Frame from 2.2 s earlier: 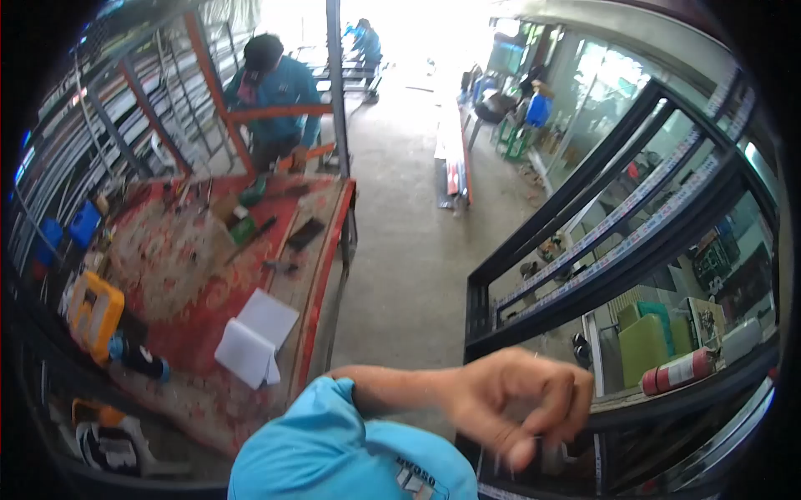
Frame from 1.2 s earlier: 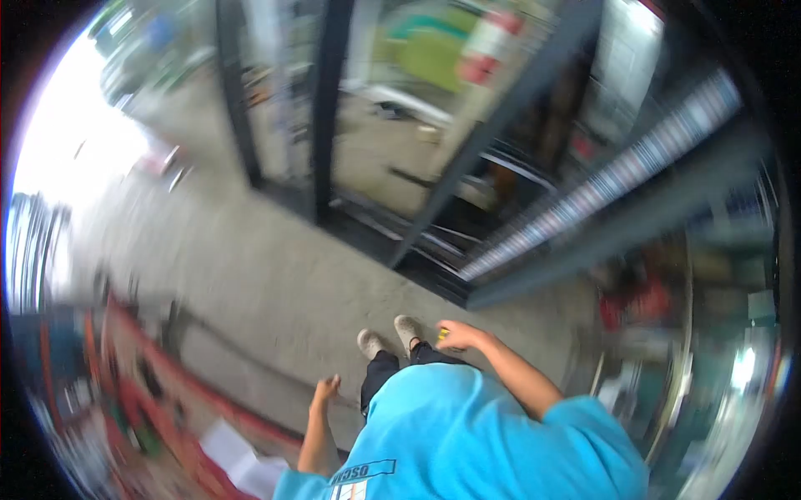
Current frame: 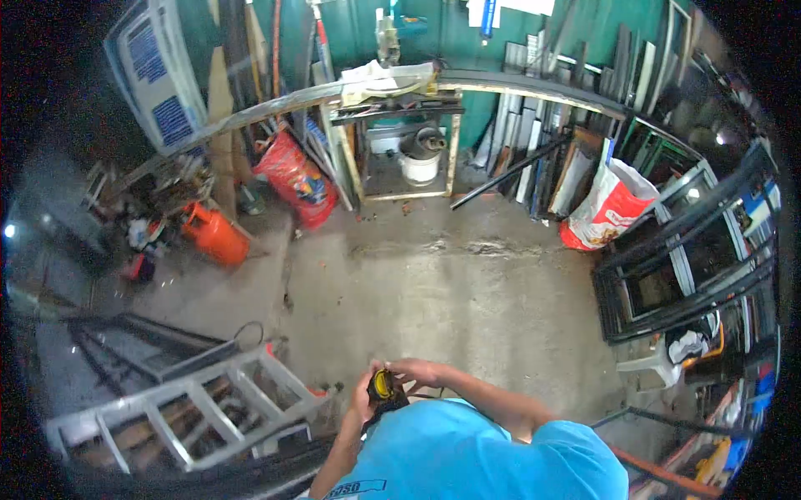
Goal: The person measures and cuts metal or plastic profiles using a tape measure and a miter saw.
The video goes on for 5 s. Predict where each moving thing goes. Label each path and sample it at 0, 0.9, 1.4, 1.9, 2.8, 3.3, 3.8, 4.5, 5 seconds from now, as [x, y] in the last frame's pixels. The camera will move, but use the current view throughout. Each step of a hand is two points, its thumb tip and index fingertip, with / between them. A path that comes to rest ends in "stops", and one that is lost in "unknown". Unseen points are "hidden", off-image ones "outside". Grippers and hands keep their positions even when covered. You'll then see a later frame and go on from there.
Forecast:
yellow and black tape measure: [382, 385] [377, 172] [384, 114] [368, 93] [337, 126] [304, 145] [304, 196] [307, 198] [300, 182]
yellow pencil: hidden [432, 79] [432, 79] [456, 60] [375, 67] [335, 75] [349, 106] [290, 84] [366, 78]
long black profile: [526, 82] [526, 82] [526, 82] [526, 82] [442, 85] [369, 80] [364, 82] [371, 81] [405, 108]
left hand: [369, 365]/[386, 368] [379, 166]/[382, 168] [384, 107]/[393, 110] [372, 89]/[378, 94] [338, 120]/[344, 125] [305, 139]/[310, 144] [309, 186]/[311, 198] [308, 192]/[312, 197] [304, 173]/[305, 180]
right hand: [385, 362]/[381, 375] [391, 162]/[383, 179] [421, 84]/[432, 87] [451, 62]/[452, 61] [425, 79]/[417, 73] [336, 86]/[330, 83] [347, 107]/[350, 110] [292, 91]/[289, 88] [360, 91]/[358, 78]

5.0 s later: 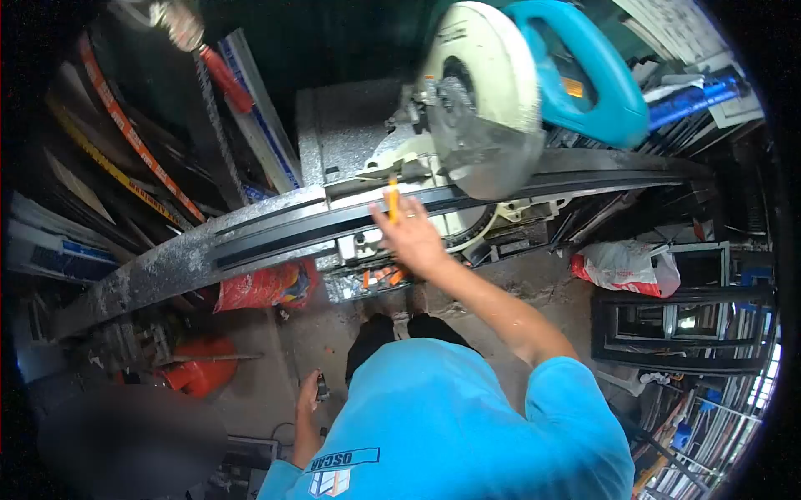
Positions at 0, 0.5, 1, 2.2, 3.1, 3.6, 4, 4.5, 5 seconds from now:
yellow and black tape measure: [322, 389] [347, 373] hidden [440, 261] [495, 186] [539, 172] [575, 180] [569, 172] [568, 172]
yellow pencil: [393, 204] [627, 202] hidden [460, 214] hidden hidden hidden hidden hidden
left hand: [317, 368]/[322, 374] [346, 354]/[348, 363] [387, 329]/[371, 317] [216, 254]/[219, 253] [337, 211]/[325, 199] [366, 207]/[354, 203] stops
right hand: [384, 241]/[373, 204] [600, 205]/[606, 201] [488, 321]/[477, 318] [444, 273]/[449, 232] [481, 194]/[479, 169] [532, 184]/[531, 162] [559, 178]/[564, 163] [552, 169]/[564, 159] [549, 170]/[564, 161]

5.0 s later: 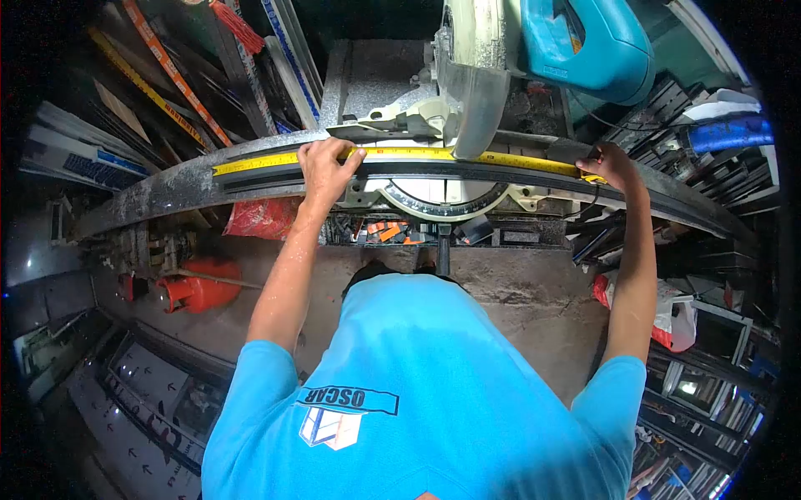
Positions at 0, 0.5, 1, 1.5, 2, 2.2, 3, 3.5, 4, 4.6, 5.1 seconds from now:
yellow and black tape measure: [592, 167] [592, 167] [593, 168] [591, 167] [591, 165] [592, 165] [559, 161] [567, 159] stops
yellow pencil: hidden hidden hidden hidden hidden hidden hidden hidden [463, 155] [489, 175] hidden
left hand: [362, 154]/[352, 150] [362, 154]/[352, 151] [362, 153]/[351, 150] [362, 153]/[354, 150] [521, 210]/[531, 172] [542, 207]/[551, 167] [543, 205]/[547, 156] [541, 204]/[544, 171] [544, 204]/[550, 170] [540, 205]/[547, 167] [538, 204]/[546, 163]
right hand: [576, 163]/[597, 160] [579, 158]/[597, 154] [581, 157]/[601, 147] [582, 160]/[600, 148] [582, 158]/[598, 145] [582, 160]/[599, 147] [562, 154]/[569, 147] [520, 171]/[508, 162] [488, 164]/[519, 147] [444, 161]/[448, 153] [443, 168]/[448, 156]

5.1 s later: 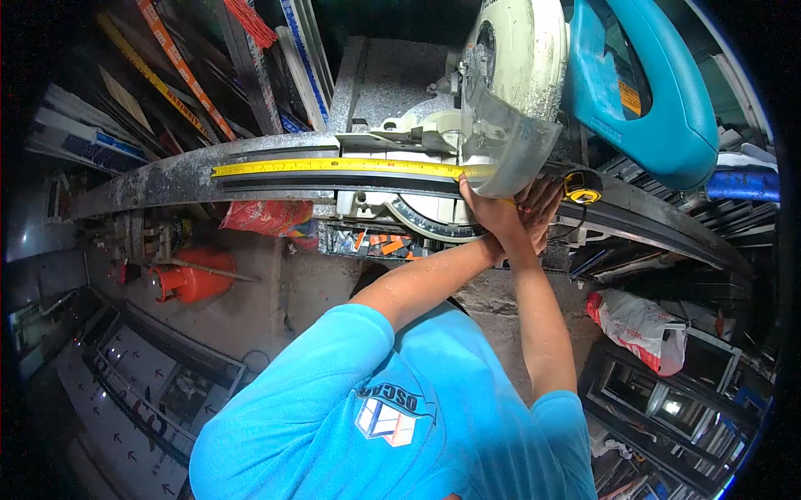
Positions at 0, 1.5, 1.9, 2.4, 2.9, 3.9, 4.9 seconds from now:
yellow and black tape measure: [582, 187] [582, 188] [582, 187] [576, 185] [575, 209] [553, 260] [534, 244]
yellow pencil: hidden hidden [508, 196] [580, 195] [581, 215] [555, 270] hidden
long black profile: [452, 186] [452, 186] [452, 186] [452, 186] [452, 186] [463, 191] [462, 171]
left hand: [547, 232]/[561, 193] [544, 233]/[562, 188] [539, 240]/[556, 203] [545, 235]/[560, 189] [445, 213]/[445, 175] [359, 202]/[361, 172] [382, 171]/[372, 152]
right hand: [454, 188]/[461, 174] [459, 187]/[463, 178] [463, 189]/[467, 177] [568, 175]/[591, 160] [569, 201]/[594, 180] [542, 262]/[569, 252] [562, 188]/[574, 189]

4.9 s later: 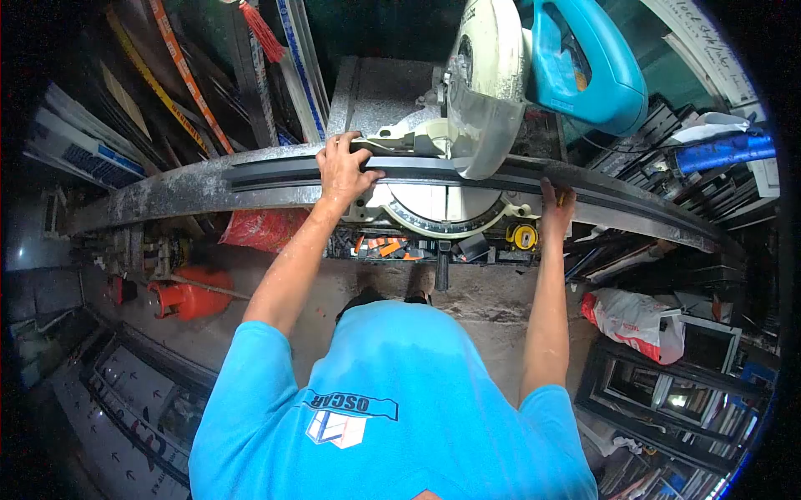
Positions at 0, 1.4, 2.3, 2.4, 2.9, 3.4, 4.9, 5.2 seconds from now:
yellow pencil: hidden [608, 105] [573, 192] [573, 194] [571, 193] [567, 199] [568, 198] [622, 208]
miter saw head with teal handle: [518, 72] [512, 123] [494, 149] [495, 149] [493, 153] [492, 153] [494, 151] [496, 147]
right hand: [543, 182]/[556, 183] [560, 76]/[574, 89] [545, 144]/[564, 137] [545, 145]/[564, 137] [544, 145]/[561, 137] [543, 148]/[560, 139] [545, 149]/[561, 143] [593, 137]/[557, 142]

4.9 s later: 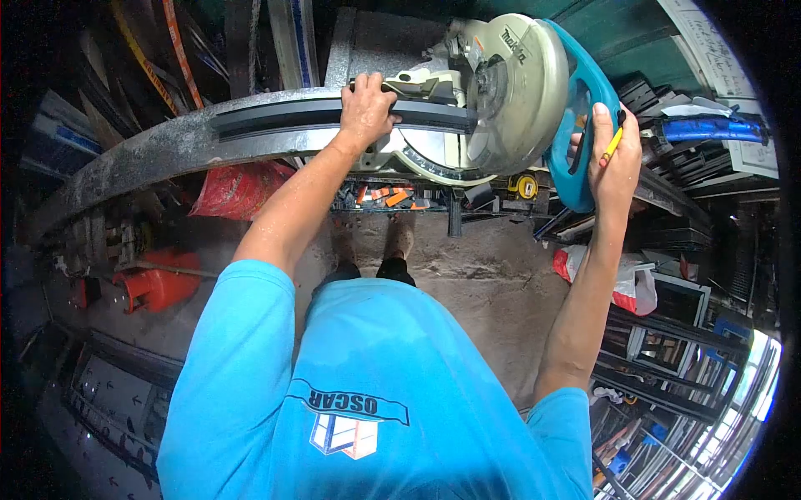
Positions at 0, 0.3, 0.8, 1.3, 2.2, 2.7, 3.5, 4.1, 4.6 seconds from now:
yellow pencil: [612, 145] [653, 158] [656, 129] [641, 156] [624, 171] [598, 193] [578, 202] [563, 210] [652, 76]
long black profile: [464, 121] [466, 121] [463, 119] [465, 121] [459, 120] [453, 119] [446, 119] [442, 118] [473, 120]
miter saw head with teal handle: [541, 100] [540, 96] [546, 93] [540, 102] [544, 113] [536, 117] [543, 126] [538, 126] [586, 89]
right hand: [601, 104]/[603, 102] [636, 102]/[597, 100] [631, 88]/[593, 118] [623, 112]/[586, 129] [617, 126]/[581, 139] [601, 150]/[567, 158] [584, 161]/[559, 167] [572, 169]/[548, 176] [644, 56]/[603, 73]

